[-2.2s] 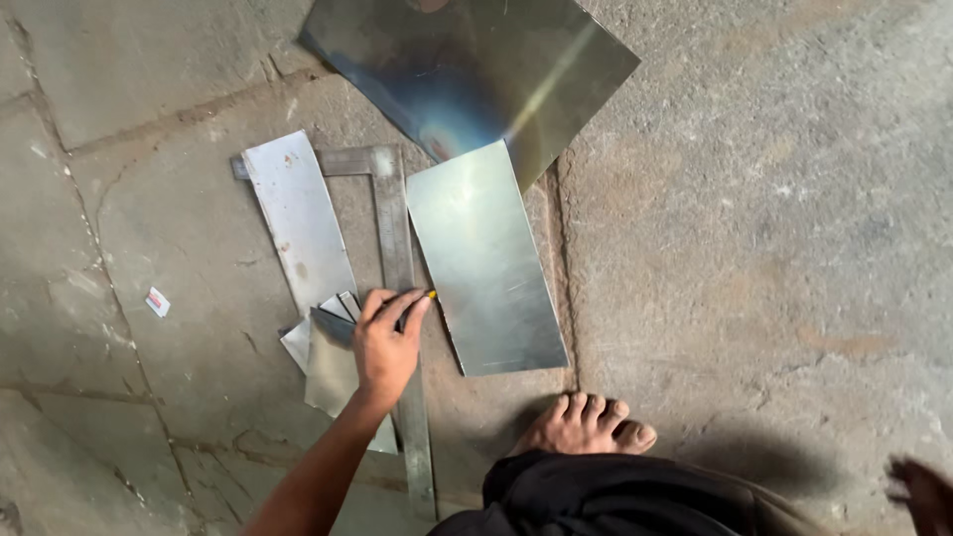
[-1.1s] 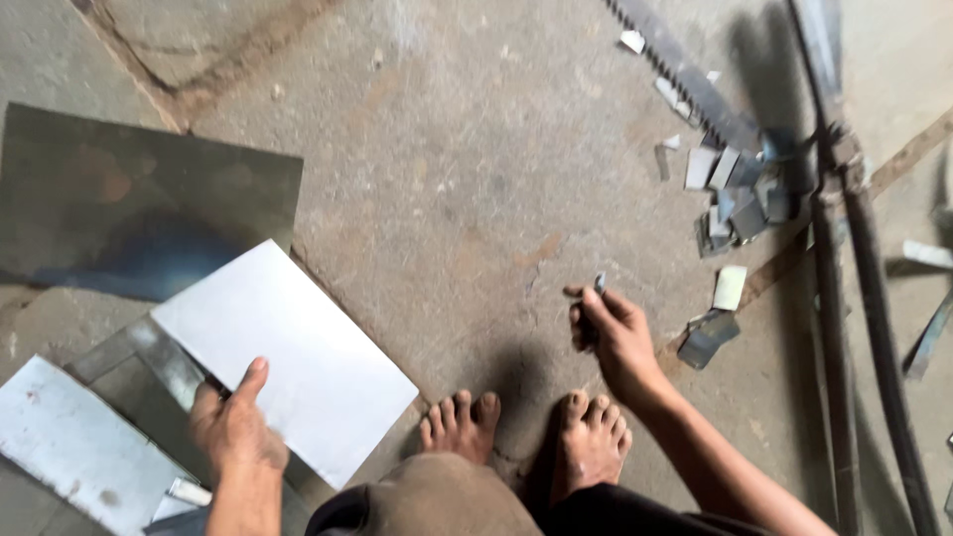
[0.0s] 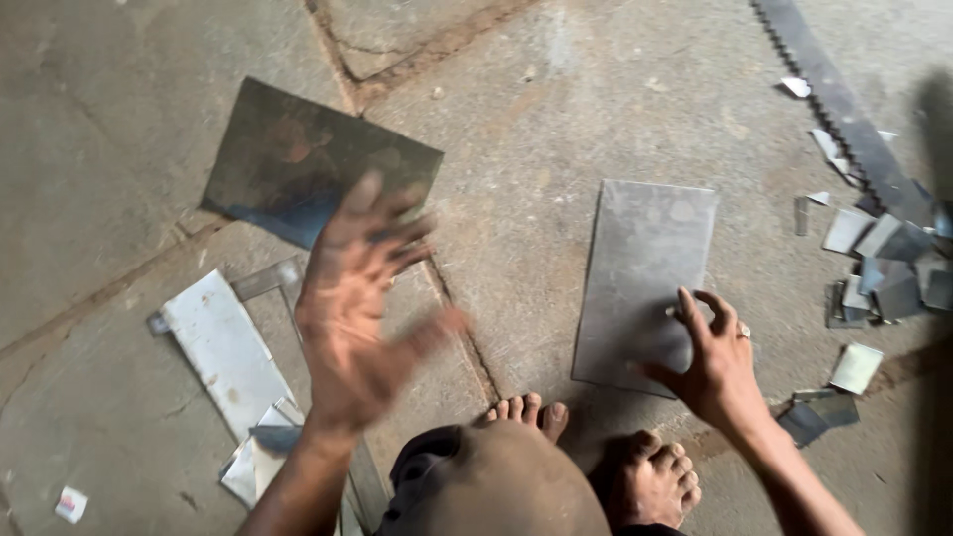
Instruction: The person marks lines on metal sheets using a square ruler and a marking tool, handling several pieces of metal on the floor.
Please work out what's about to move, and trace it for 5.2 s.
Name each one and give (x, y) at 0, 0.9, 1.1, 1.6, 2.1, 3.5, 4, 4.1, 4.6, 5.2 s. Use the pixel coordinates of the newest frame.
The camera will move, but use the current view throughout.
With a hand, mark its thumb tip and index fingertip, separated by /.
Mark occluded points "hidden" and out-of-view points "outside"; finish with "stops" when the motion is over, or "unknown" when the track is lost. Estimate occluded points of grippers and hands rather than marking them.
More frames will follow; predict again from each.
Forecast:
rectangular grey metal sheet: (645, 286) hidden hidden (637, 314) (646, 307) (631, 332) stops
L-shaped steel square ruler: (340, 432) (340, 432) (340, 432) (340, 432) (335, 405) (565, 237) (573, 235) (576, 237) (584, 244) (583, 244)
small dark marking tool: (677, 313) hidden hidden hidden hidden (687, 369) (681, 332) (696, 318) (708, 274) (695, 264)
left hand: (437, 324)/(368, 219) (642, 292)/(584, 158) (655, 324)/(611, 181) (555, 300)/(495, 170) (367, 414)/(318, 374) (580, 256)/(578, 220) (583, 255)/(586, 218) (583, 256)/(587, 220) (586, 255)/(597, 219) (585, 254)/(596, 216)
right hand: (645, 367)/(694, 283) (644, 462)/(661, 418) (645, 461)/(657, 423) (744, 363)/(745, 309) (648, 274)/(673, 210) (701, 346)/(661, 341) (690, 325)/(660, 316) (698, 322)/(676, 314) (712, 279)/(714, 257) (702, 268)/(700, 257)

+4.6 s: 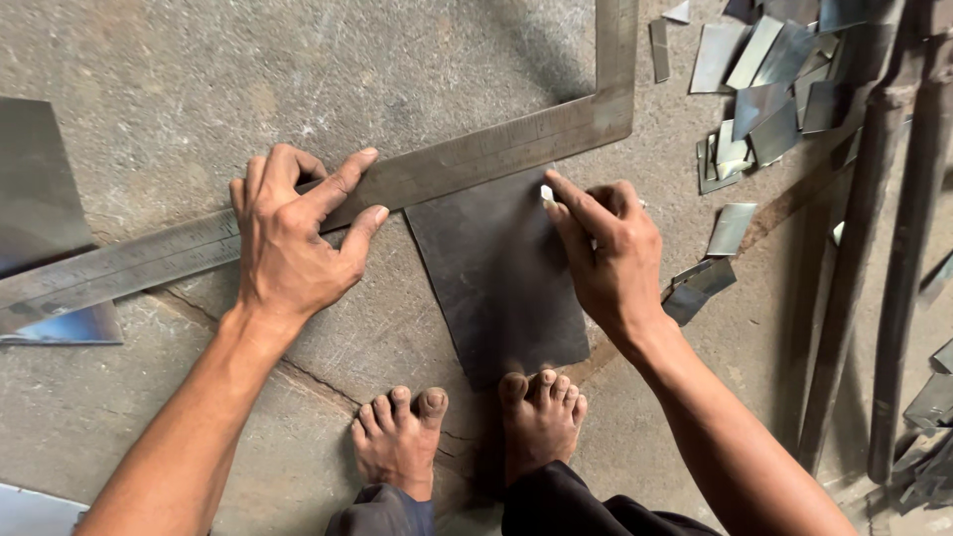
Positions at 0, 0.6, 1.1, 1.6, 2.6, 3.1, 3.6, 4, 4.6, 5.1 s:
L-shaped steel square ruler: (384, 185) (382, 182) (373, 191) (363, 196) (361, 193) (357, 193) (352, 198) (352, 199) (355, 204) (358, 205)
small dark marking tool: (551, 201) (536, 180) (516, 197) (539, 190) (496, 189) (471, 200) (460, 208) (457, 206) (438, 216) (435, 236)
left hand: (381, 216)/(374, 159) (379, 216)/(371, 156) (378, 218)/(370, 163) (371, 219)/(364, 164) (367, 219)/(358, 164) (367, 218)/(355, 162) (365, 221)/(355, 167) stops
right hand: (557, 208)/(555, 173) (546, 185)/(542, 167) (528, 202)/(523, 182) (539, 215)/(521, 225) (501, 208)/(498, 200) (479, 205)/(475, 188) (466, 229)/(456, 215) (468, 214)/(459, 197) (452, 226)/(443, 207) (444, 258)/(434, 245)

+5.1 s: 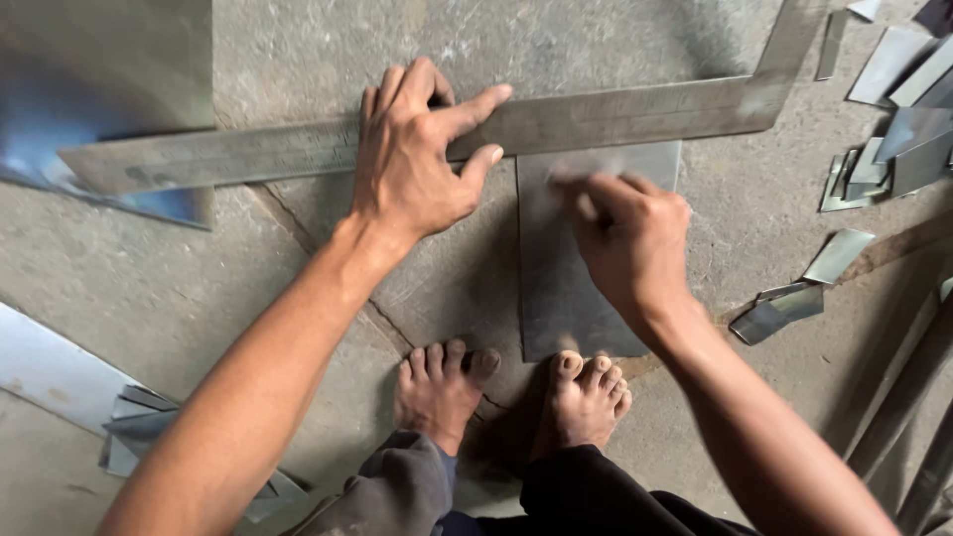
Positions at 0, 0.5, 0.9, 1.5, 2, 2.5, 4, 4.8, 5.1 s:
rectangular grey metal sheet: (578, 241) (578, 241) (578, 241) (602, 225) (625, 91) stops
L-shaped steel square ruler: (506, 128) (507, 128) (510, 123) (505, 94) (541, 156) (539, 150) (524, 150) (526, 149) (540, 146)
small dark marking tool: (560, 182) (559, 167) (545, 166) (542, 289) (556, 295) (573, 302) (649, 174) (630, 173) (656, 186)
left hand: (494, 154)/(502, 95) (497, 152)/(502, 92) (498, 151)/(504, 92) (501, 123)/(489, 64) (544, 175)/(537, 115) (549, 180)/(555, 122) (537, 174)/(550, 115) stops
right hand: (563, 207)/(556, 192) (568, 183)/(566, 180) (550, 178)/(547, 154) (557, 353)/(561, 252) (526, 282)/(536, 195) (576, 311)/(568, 281) (656, 189)/(659, 165) (637, 186)/(642, 164) (637, 202)/(638, 205)

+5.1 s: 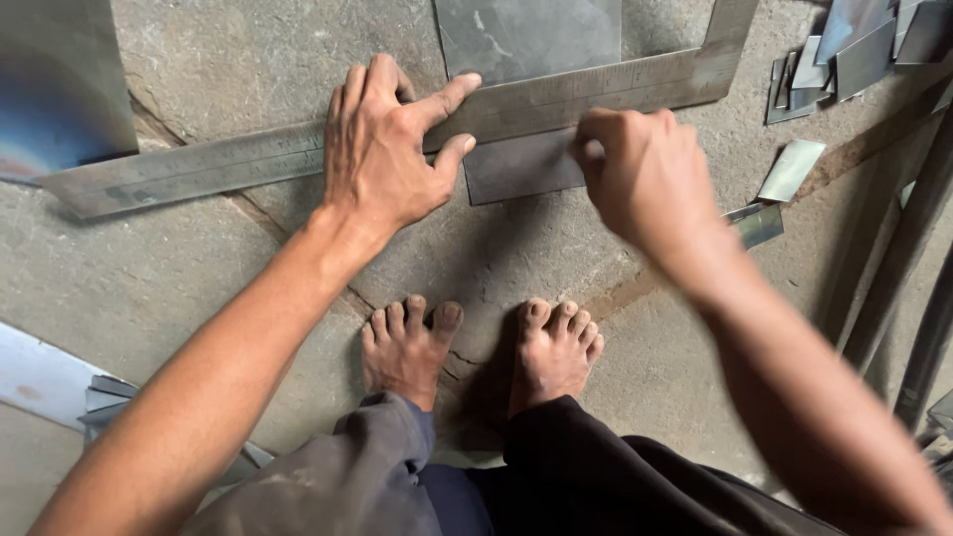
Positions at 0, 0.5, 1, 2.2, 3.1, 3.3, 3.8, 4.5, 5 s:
rectangular grey metal sheet: (533, 52) (533, 52) (533, 52) (533, 52) (533, 52) (533, 52) (533, 52) (562, 13) (595, 15)
L-shaped steel square ruler: (462, 116) (458, 120) (468, 115) (476, 127) (479, 122) (472, 129) (478, 123) (447, 83) (701, 136)
small dark marking tool: (590, 147) (547, 142) (543, 168) (529, 158) (520, 268) (495, 171) (494, 162) (577, 180) (745, 309)
left hand: (465, 143)/(471, 80) (468, 144)/(473, 79) (470, 145)/(476, 83) (473, 152)/(476, 91) (479, 148)/(480, 86) (478, 152)/(477, 90) (479, 149)/(479, 85) (461, 101)/(439, 51) outside/(616, 1)
right hand: (571, 165)/(575, 169) (558, 159)/(555, 133) (541, 193)/(540, 179) (533, 191)/(532, 182) (497, 243)/(498, 231) (500, 189)/(493, 167) (510, 178)/(497, 150) (525, 213)/(586, 172) (658, 312)/(734, 258)

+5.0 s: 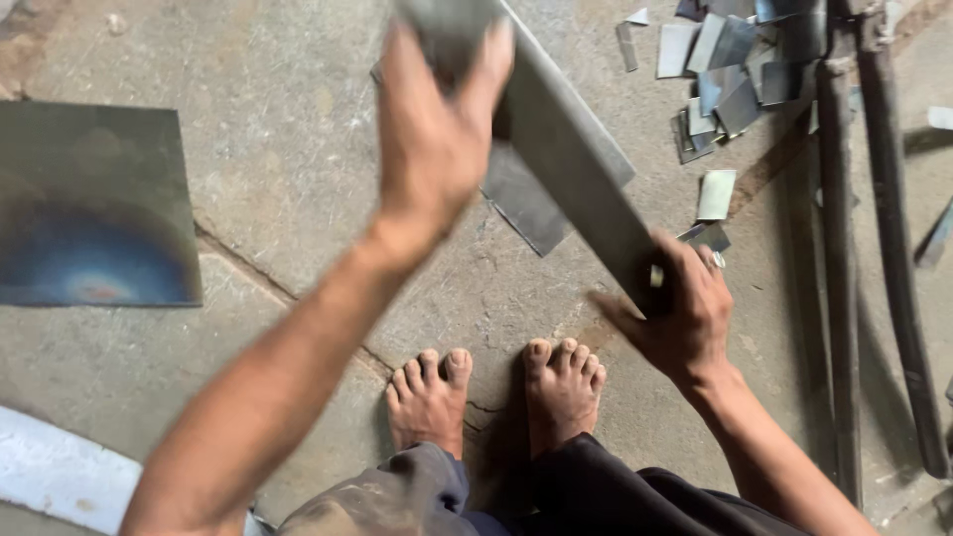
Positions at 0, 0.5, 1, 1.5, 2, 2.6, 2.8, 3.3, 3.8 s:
L-shaped steel square ruler: (563, 156) (469, 187) (466, 184) (459, 182) (468, 190) (466, 187) (463, 163) (458, 180) (435, 161)
small dark marking tool: (657, 283) (664, 384) (661, 398) (659, 397) (651, 404) (654, 397) (657, 386) (521, 199) hidden
left hand: (495, 63)/(472, 87) (337, 96)/(333, 64) (317, 102)/(353, 63) (316, 102)/(355, 61) (315, 91)/(352, 58) (313, 101)/(351, 57) (315, 89)/(347, 37) (335, 96)/(335, 33) (401, 128)/(307, 10)
right hand: (594, 302)/(636, 246) (622, 395)/(672, 360) (629, 396)/(669, 372) (628, 395)/(667, 371) (620, 398)/(658, 375) (632, 394)/(664, 370) (635, 383)/(668, 362) (544, 229)/(518, 179) (595, 275)/(541, 228)

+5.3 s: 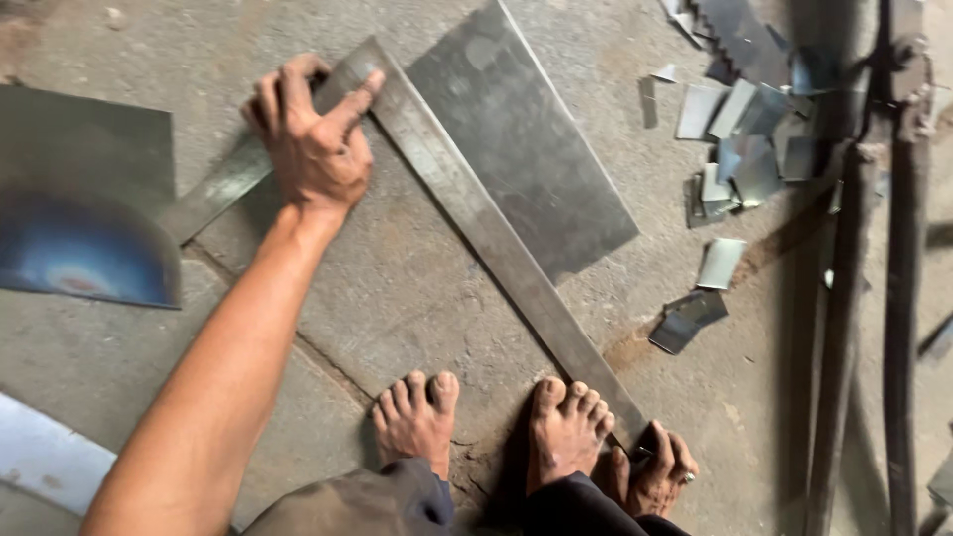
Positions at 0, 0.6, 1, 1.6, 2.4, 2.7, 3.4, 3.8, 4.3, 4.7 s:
small dark marking tool: (643, 451) (637, 445) (631, 426) (638, 428) (650, 431) (653, 437) (661, 435) (654, 433) (662, 434) (663, 430)
left hand: (336, 116)/(377, 81) (338, 114)/(377, 84) (322, 101)/(362, 60) (401, 160)/(358, 72) (343, 109)/(370, 70) (343, 100)/(365, 68) (349, 110)/(389, 74) (341, 104)/(379, 74) stops
right hand: (619, 448)/(660, 426) (620, 442)/(653, 420) (617, 420)/(650, 404) (476, 182)/(453, 129) (639, 429)/(667, 406) (626, 433)/(668, 418) (631, 438)/(673, 415) (634, 435)/(671, 412) (638, 431)/(675, 411) (642, 432)/(679, 410)

